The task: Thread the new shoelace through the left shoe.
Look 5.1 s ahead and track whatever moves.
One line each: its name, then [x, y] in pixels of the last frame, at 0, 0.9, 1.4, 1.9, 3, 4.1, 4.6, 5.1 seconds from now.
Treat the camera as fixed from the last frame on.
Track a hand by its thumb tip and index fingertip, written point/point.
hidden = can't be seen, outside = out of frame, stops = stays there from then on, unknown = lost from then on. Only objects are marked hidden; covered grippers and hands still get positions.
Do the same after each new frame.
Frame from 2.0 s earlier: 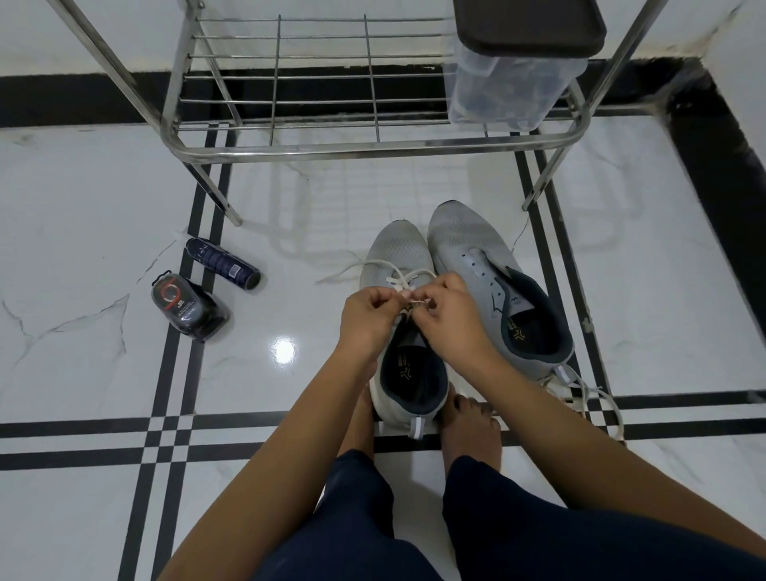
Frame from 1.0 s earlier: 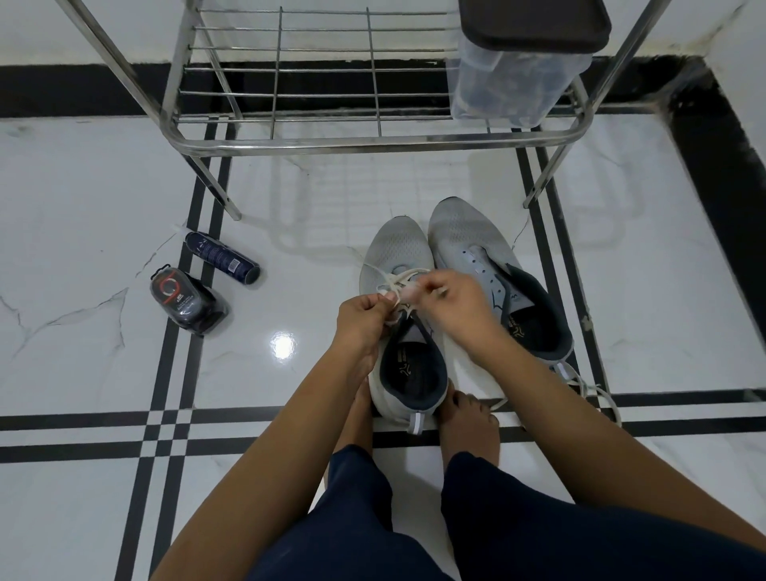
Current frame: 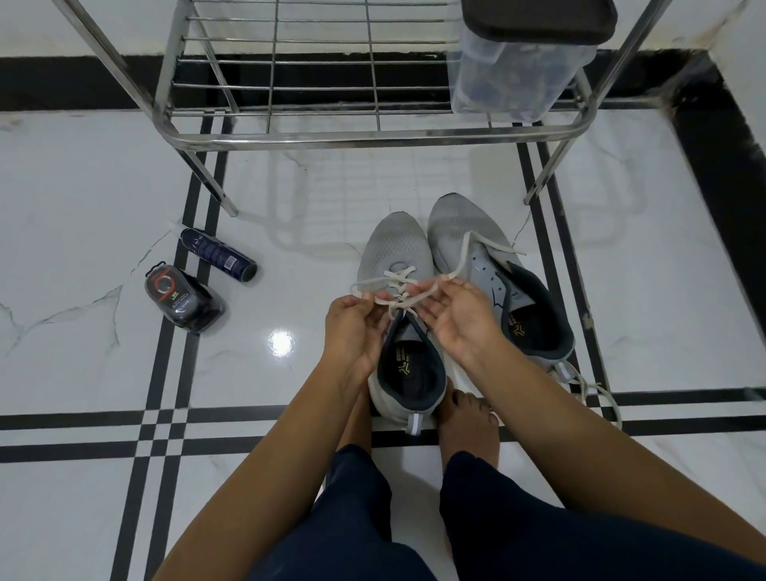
white shoelace: [405, 294] [406, 251] [420, 254] [429, 251] [440, 239] [399, 293] [407, 282] [404, 275]
left hand: [372, 294]/[373, 288] [404, 161]/[423, 183] [424, 74]/[441, 70] [453, 56]/[460, 52] [465, 25]/[472, 12] [381, 307]/[373, 301] [396, 276]/[409, 272] [397, 289]/[392, 266]
right hand: [436, 279]/[433, 278] [430, 174]/[416, 190] [457, 89]/[438, 80] [483, 34]/[470, 21] [485, 9]/outside [418, 326]/[439, 320] [407, 262]/[398, 259] [406, 272]/[399, 253]

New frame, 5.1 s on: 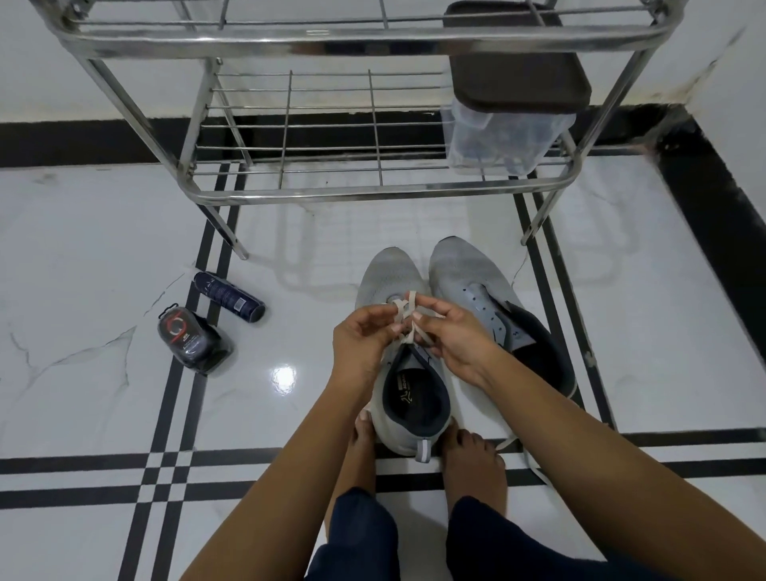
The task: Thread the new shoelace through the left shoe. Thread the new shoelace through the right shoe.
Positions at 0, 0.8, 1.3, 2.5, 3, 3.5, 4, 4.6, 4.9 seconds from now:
gray sneaker (left foot): [405, 353] [405, 353] [405, 353] [405, 353] [405, 353] [405, 353] [405, 353] [351, 322] [352, 343]
white shoelace: [407, 316] [402, 313] [407, 314] [405, 320] [408, 329] [406, 330] [399, 336] [355, 328] [355, 328]
left hand: [400, 330]/[395, 308] [407, 320]/[407, 320] [409, 323]/[402, 317] [404, 323]/[411, 331] [396, 330]/[403, 326] [373, 337]/[360, 328] [367, 335]/[365, 330] [418, 345]/[413, 315] [507, 348]/[485, 330]
right hand: [409, 313]/[402, 295] [410, 327]/[416, 307] [408, 322]/[406, 321] [407, 335]/[414, 331] [426, 325]/[431, 330] [439, 330]/[442, 337] [429, 340]/[426, 342] [437, 331]/[432, 317] [535, 327]/[541, 302]

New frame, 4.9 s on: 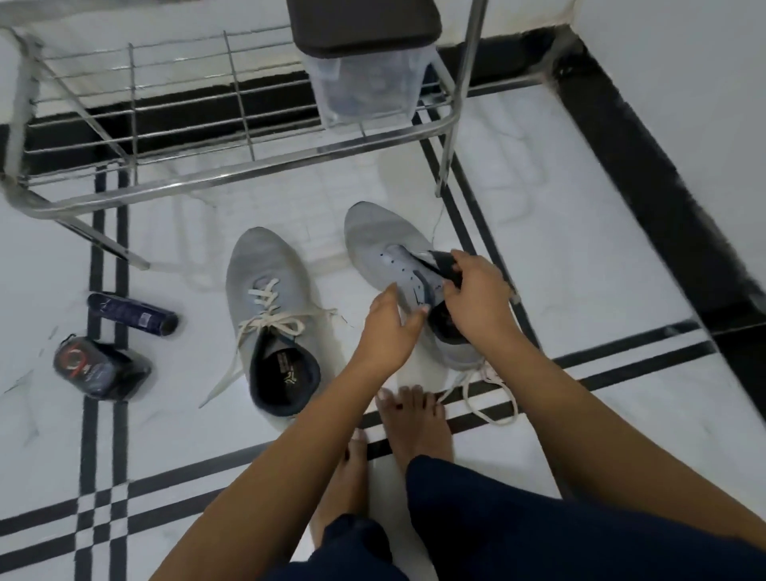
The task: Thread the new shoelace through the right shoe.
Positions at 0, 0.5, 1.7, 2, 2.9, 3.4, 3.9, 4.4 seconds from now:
gray sneaker (right foot): [415, 281] [407, 295] [397, 310] [397, 310] [397, 310] [397, 310] [393, 299] [393, 300]
white shoelace: [488, 391] [488, 391] [555, 309] [718, 337] [616, 314] [465, 289] [458, 319] [457, 320]
left hand: [423, 305]/[403, 292] [407, 327]/[392, 306] [457, 167]/[456, 184] [372, 64]/[391, 92] [430, 143]/[434, 104] [378, 226]/[381, 213] [378, 269]/[384, 270] [381, 270]/[377, 262]
right hand: [448, 278]/[452, 252] [441, 305]/[428, 301] [475, 193]/[485, 192] [499, 76]/[497, 95] [430, 150]/[423, 142] [395, 209]/[393, 212] [398, 245]/[397, 249] [391, 254]/[389, 259]

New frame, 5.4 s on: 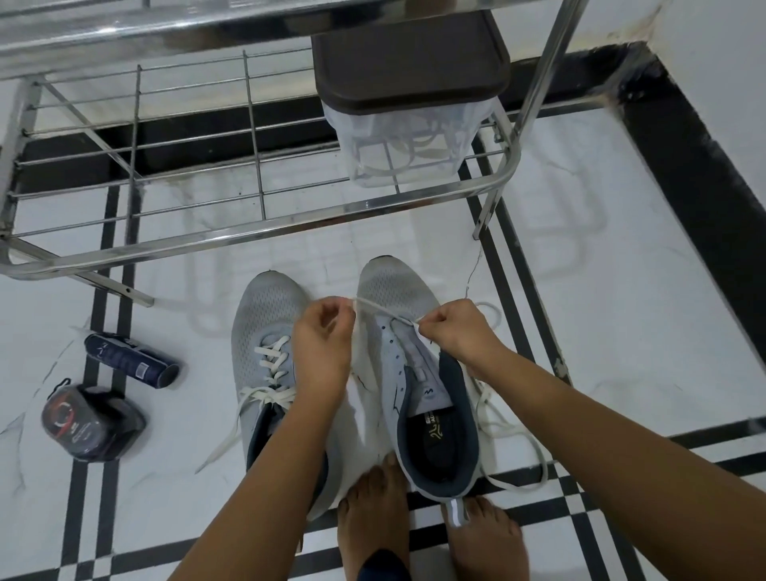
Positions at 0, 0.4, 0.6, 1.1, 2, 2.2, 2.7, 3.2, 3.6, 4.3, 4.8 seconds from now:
white shoelace: [488, 407] [485, 406] [483, 404] [486, 409] [405, 321] [409, 327] [410, 326] [407, 326] [401, 325] [382, 323] [380, 322]
left hand: [346, 299]/[352, 303] [348, 295]/[354, 297] [398, 328]/[384, 328] [397, 322]/[388, 306] [379, 315]/[363, 298] [397, 318]/[388, 313] [401, 314]/[382, 314] [400, 322]/[381, 322] [382, 317]/[366, 307] [420, 358]/[398, 330] [394, 320]/[366, 331]
right hand: [425, 327]/[426, 332] [425, 331]/[439, 344] [422, 330]/[428, 344] [421, 325]/[420, 334] [426, 325]/[427, 334] [425, 324]/[426, 333] [424, 324]/[424, 330] [424, 323]/[426, 331] [414, 319]/[432, 333] [449, 306]/[437, 318] [424, 314]/[422, 314]

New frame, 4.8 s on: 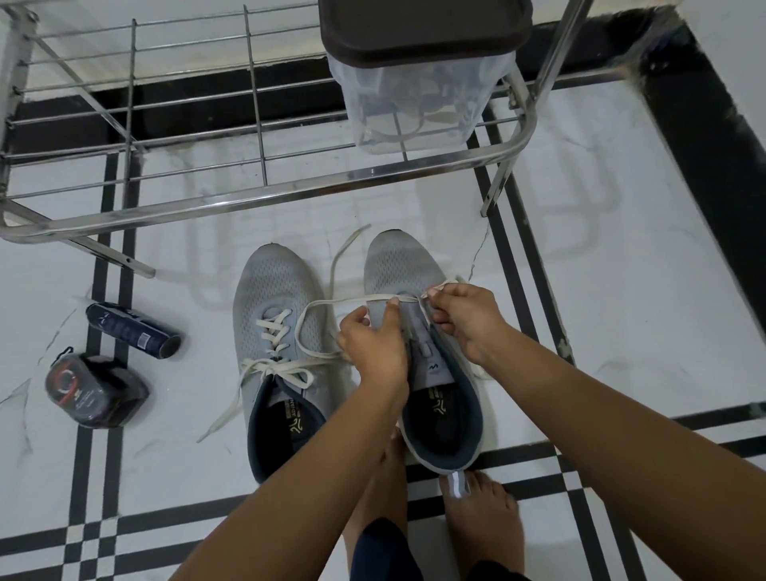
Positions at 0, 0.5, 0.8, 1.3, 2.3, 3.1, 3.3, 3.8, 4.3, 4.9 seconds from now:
white shoelace: [383, 297] [379, 295] [373, 289] [371, 290] [383, 293] [394, 277] [399, 288] [412, 292] [424, 280] [453, 312]
left hand: [396, 295]/[369, 306] [335, 287]/[334, 288] [392, 285]/[382, 285] [393, 294]/[394, 306] [374, 274]/[375, 315] [366, 272]/[368, 295] [393, 278]/[385, 298] [380, 290]/[379, 312] [394, 284]/[395, 301] [402, 274]/[398, 295]
right hand: [427, 291]/[426, 291] [412, 307]/[424, 306] [429, 303]/[429, 306] [418, 293]/[431, 298] [397, 288]/[388, 287] [419, 283]/[413, 274] [406, 294]/[408, 293] [436, 294]/[435, 293] [432, 298]/[425, 275] [428, 277]/[422, 278]

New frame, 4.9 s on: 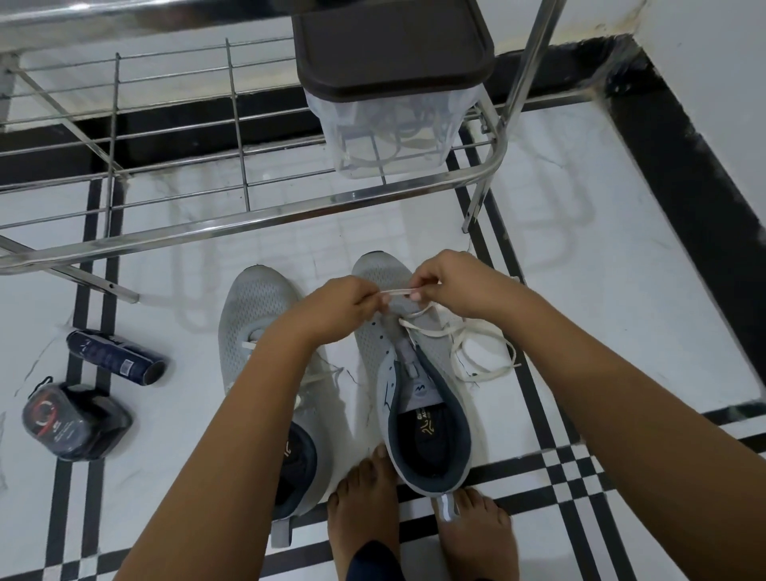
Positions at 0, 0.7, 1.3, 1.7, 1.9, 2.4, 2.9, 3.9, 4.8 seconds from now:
gray sneaker (right foot): [413, 374] [413, 374] [410, 374] [410, 374] [410, 374] [409, 373] [420, 390] [422, 400] [423, 399]
white shoelace: [438, 328] [460, 341] [484, 320] [486, 331] [489, 333] [483, 343] [474, 335] [475, 344] [467, 343]
left hand: [387, 293]/[384, 314] [395, 313]/[378, 311] [379, 332]/[374, 326] [368, 338]/[371, 329] [367, 341]/[370, 330] [372, 324]/[370, 321] [328, 299]/[336, 307] [310, 294]/[322, 305] [312, 294]/[317, 302]
right hand: [412, 295]/[407, 296] [402, 305]/[402, 310] [388, 318]/[391, 327] [384, 321]/[382, 325] [379, 324]/[378, 326] [371, 333]/[382, 347] [398, 353]/[403, 362] [399, 359]/[399, 363] [401, 358]/[406, 360]

